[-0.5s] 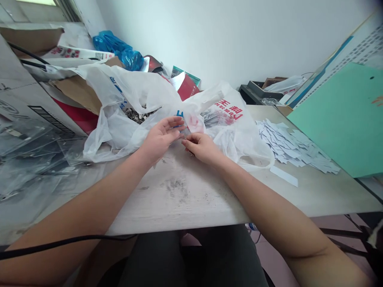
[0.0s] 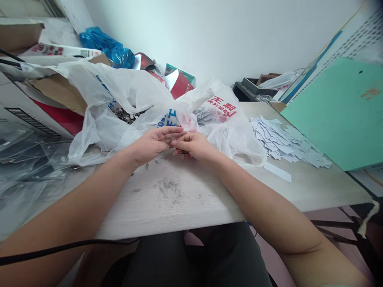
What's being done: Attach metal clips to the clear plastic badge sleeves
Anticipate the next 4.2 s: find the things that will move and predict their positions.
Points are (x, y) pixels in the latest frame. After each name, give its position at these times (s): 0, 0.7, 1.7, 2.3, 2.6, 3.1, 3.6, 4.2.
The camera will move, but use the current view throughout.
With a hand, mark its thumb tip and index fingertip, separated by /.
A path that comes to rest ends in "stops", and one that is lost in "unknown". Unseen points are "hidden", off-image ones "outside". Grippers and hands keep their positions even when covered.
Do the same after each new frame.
clear plastic badge sleeve: (178, 143) (180, 139) (182, 144) (182, 137) (182, 137) (181, 137) (179, 136) (185, 136)
small metal clip: (181, 152) (185, 147) (184, 154) (186, 144) (184, 144) (184, 142) (179, 142) (188, 136)
left hand: (178, 148)/(183, 133) (174, 147)/(183, 112) (172, 150)/(191, 117) (174, 138)/(183, 132) (173, 137)/(184, 135) (173, 137)/(183, 138) (173, 136)/(181, 138) (172, 140)/(185, 142)
right hand: (169, 143)/(177, 151) (174, 127)/(184, 137) (177, 132)/(177, 136) (180, 136)/(181, 133) (179, 128)/(180, 130) (177, 136)/(188, 131) (175, 140)/(185, 131) (176, 146)/(187, 132)

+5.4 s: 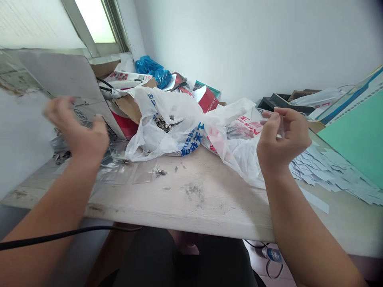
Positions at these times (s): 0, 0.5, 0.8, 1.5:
clear plastic badge sleeve: (272, 126) (248, 126) (246, 128) (203, 142)
left hand: (113, 114)/(95, 97) (174, 130)/(170, 126) unknown
right hand: (274, 118)/(269, 112) (255, 126)/(249, 124) (250, 127)/(244, 126) (212, 136)/(210, 140)

